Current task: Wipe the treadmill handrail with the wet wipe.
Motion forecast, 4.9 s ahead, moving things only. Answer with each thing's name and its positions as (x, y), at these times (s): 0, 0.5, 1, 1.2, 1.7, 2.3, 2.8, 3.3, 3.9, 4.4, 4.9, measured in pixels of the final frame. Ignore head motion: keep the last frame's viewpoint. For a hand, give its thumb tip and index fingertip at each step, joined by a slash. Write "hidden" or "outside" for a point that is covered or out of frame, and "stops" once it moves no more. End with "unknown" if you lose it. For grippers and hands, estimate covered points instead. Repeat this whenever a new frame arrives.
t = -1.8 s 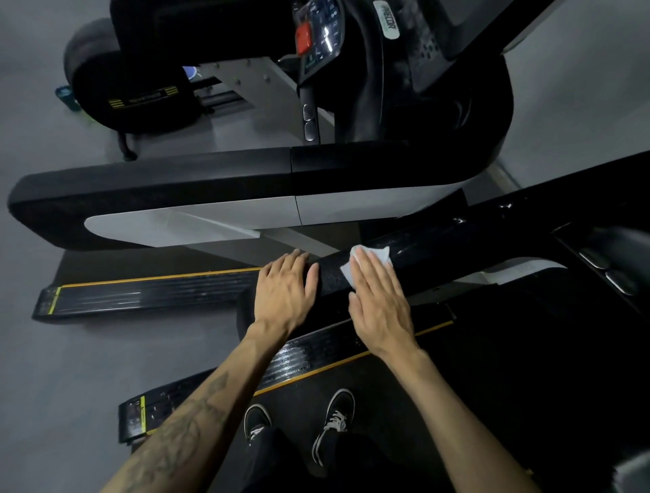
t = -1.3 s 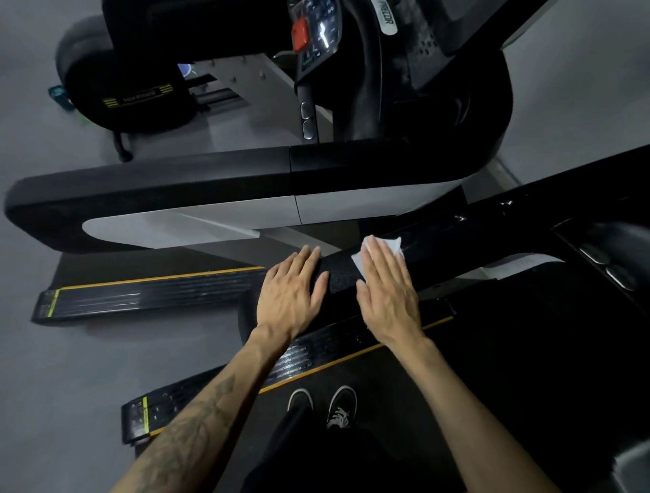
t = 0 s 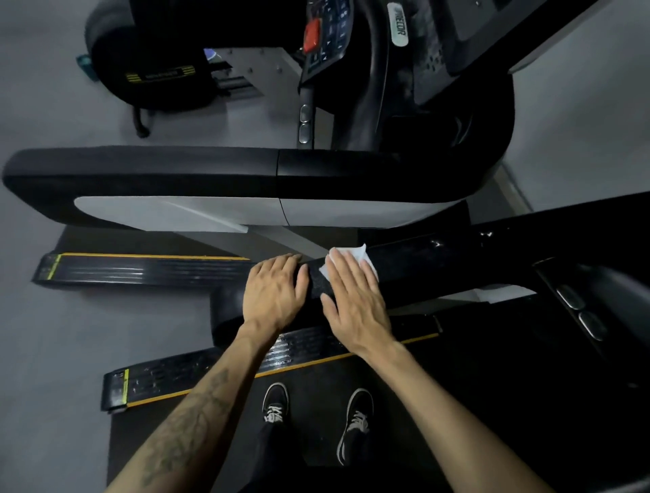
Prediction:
white wet wipe: (348, 264) (345, 255) (352, 248) (337, 254) (361, 251) (372, 248) (387, 248) (382, 255) (386, 272) (389, 269) (396, 262)
left hand: (303, 267)/(296, 263) (298, 265)/(296, 274) (299, 265)/(297, 270) (298, 265)/(297, 271) (301, 263)/(301, 269) (325, 257)/(324, 261) (334, 259)/(325, 248) (334, 260)/(325, 251) (338, 262)/(325, 251) (344, 268)/(337, 243) (356, 254)/(349, 245)
right hand: (326, 293)/(333, 258) (322, 275)/(329, 252) (325, 260)/(337, 256) (326, 282)/(321, 258) (336, 280)/(339, 252) (355, 271)/(353, 250) (360, 268)/(362, 247) (356, 275)/(365, 246) (374, 301)/(372, 266) (374, 297)/(375, 262) (384, 293)/(382, 259)

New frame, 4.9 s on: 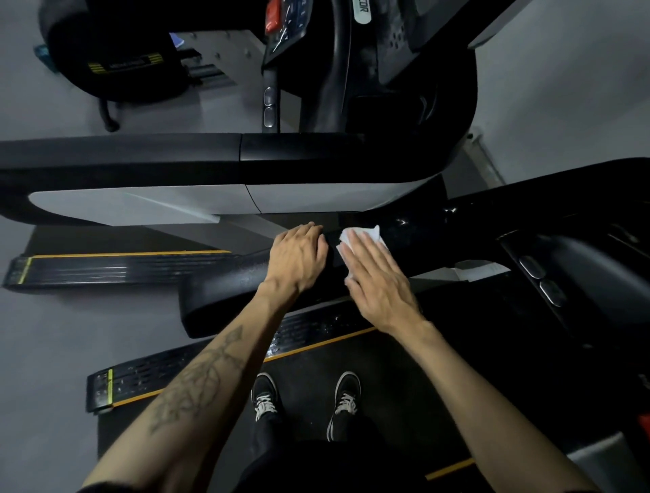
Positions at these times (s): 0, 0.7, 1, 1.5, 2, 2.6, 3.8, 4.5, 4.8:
white wet wipe: (362, 242) (389, 236) (373, 239) (377, 236) (384, 228) (377, 220) (392, 230) (412, 222) (416, 233)
left hand: (322, 236)/(317, 228) (336, 235)/(321, 229) (334, 235)/(321, 228) (333, 234)/(320, 230) (333, 235)/(319, 230) (331, 235)/(321, 234) (332, 237)/(327, 219) (365, 231)/(352, 216) (365, 231)/(350, 217)
right hand: (351, 273)/(348, 239) (374, 263)/(374, 229) (363, 273)/(358, 238) (362, 268)/(360, 235) (361, 256)/(365, 224) (354, 242)/(355, 223) (383, 244)/(380, 217) (393, 229)/(404, 206) (404, 259)/(404, 224)

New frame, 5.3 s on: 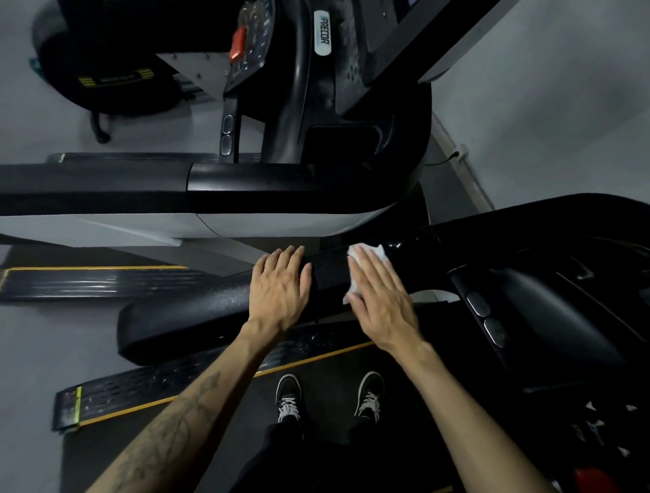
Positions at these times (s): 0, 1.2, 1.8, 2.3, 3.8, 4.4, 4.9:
white wet wipe: (367, 263) (402, 242) (399, 242) (396, 248) (405, 248) (396, 258) (422, 258)
left hand: (306, 265)/(296, 251) (334, 255)/(323, 246) (334, 255)/(324, 247) (334, 256)/(325, 248) (336, 256)/(325, 249) (350, 260)/(348, 237) (379, 261)/(394, 235)
right hand: (351, 289)/(356, 253) (383, 250)/(396, 229) (388, 243)/(392, 231) (389, 253)/(384, 233) (376, 268)/(393, 236) (371, 283)/(387, 248) (390, 269)/(419, 249)

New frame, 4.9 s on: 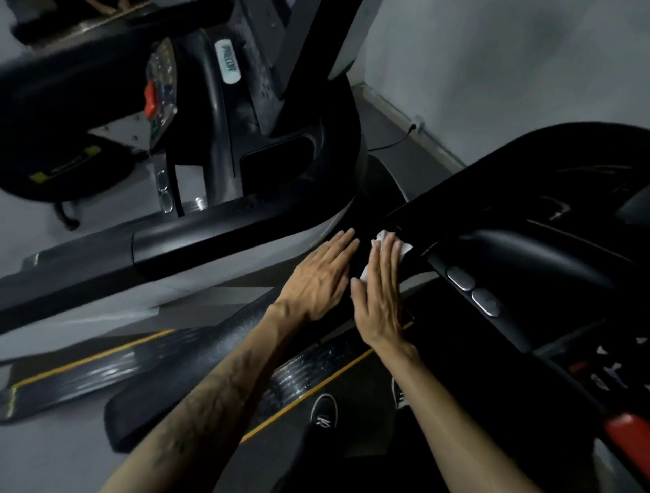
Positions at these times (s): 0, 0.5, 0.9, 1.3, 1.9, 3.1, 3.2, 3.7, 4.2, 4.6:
white wet wipe: (386, 252) (398, 261) (383, 281) (375, 298) (382, 295) (383, 303) (393, 293) (398, 288) (387, 299) (378, 313)
left hand: (345, 269)/(352, 237) (350, 271)/(369, 246) (370, 267)/(380, 246) (376, 268)/(390, 242) stops
right hand: (358, 274)/(381, 244) (382, 267)/(409, 246) (367, 288)/(388, 265) (346, 301)/(367, 283) (357, 298)/(376, 282) (359, 300)/(381, 289) (374, 291)/(394, 282) (380, 285)/(397, 276) (368, 297)/(387, 287) (364, 308)/(376, 298)

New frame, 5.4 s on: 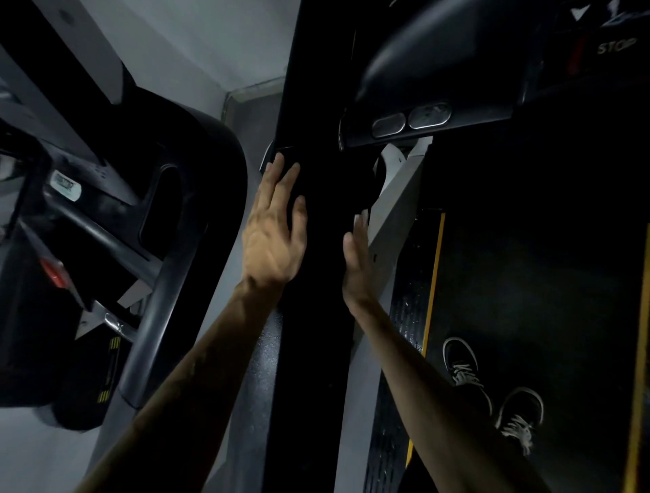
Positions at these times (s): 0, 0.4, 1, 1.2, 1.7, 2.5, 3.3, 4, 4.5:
white wet wipe: (364, 221) (359, 255) (355, 252) (364, 233) (358, 230) (338, 277) (339, 231) (331, 263) (338, 276)
left hand: (298, 195)/(292, 167) (299, 194)/(292, 165) (295, 194)/(293, 166) (295, 194)/(293, 166) (295, 204)/(293, 173) (285, 249)/(290, 220) stops
right hand: (353, 239)/(356, 222) (331, 268)/(348, 244) (329, 269)/(345, 246) (346, 244)/(360, 229) (339, 249)/(353, 225) (311, 301)/(327, 267) (321, 253)/(336, 225) (308, 296)/(320, 258) (315, 307)/(329, 267)

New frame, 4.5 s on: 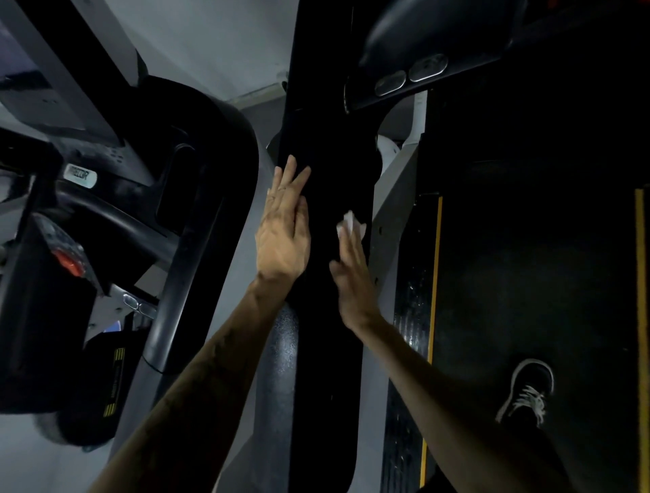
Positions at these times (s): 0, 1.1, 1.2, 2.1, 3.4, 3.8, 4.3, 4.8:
white wet wipe: (351, 228) (347, 256) (337, 272) (354, 238) (361, 264) (365, 235) (366, 236) (367, 241)
left hand: (300, 197)/(305, 170) (301, 226)/(307, 198) (301, 227)/(307, 199) (308, 227)/(306, 198) stops
right hand: (332, 255)/(342, 224) (328, 284)/(338, 251) (318, 306)/(324, 267) (334, 258)/(345, 232) (339, 280)/(353, 256) (349, 254)/(360, 231) (349, 249)/(358, 228) (350, 255)/(359, 233)

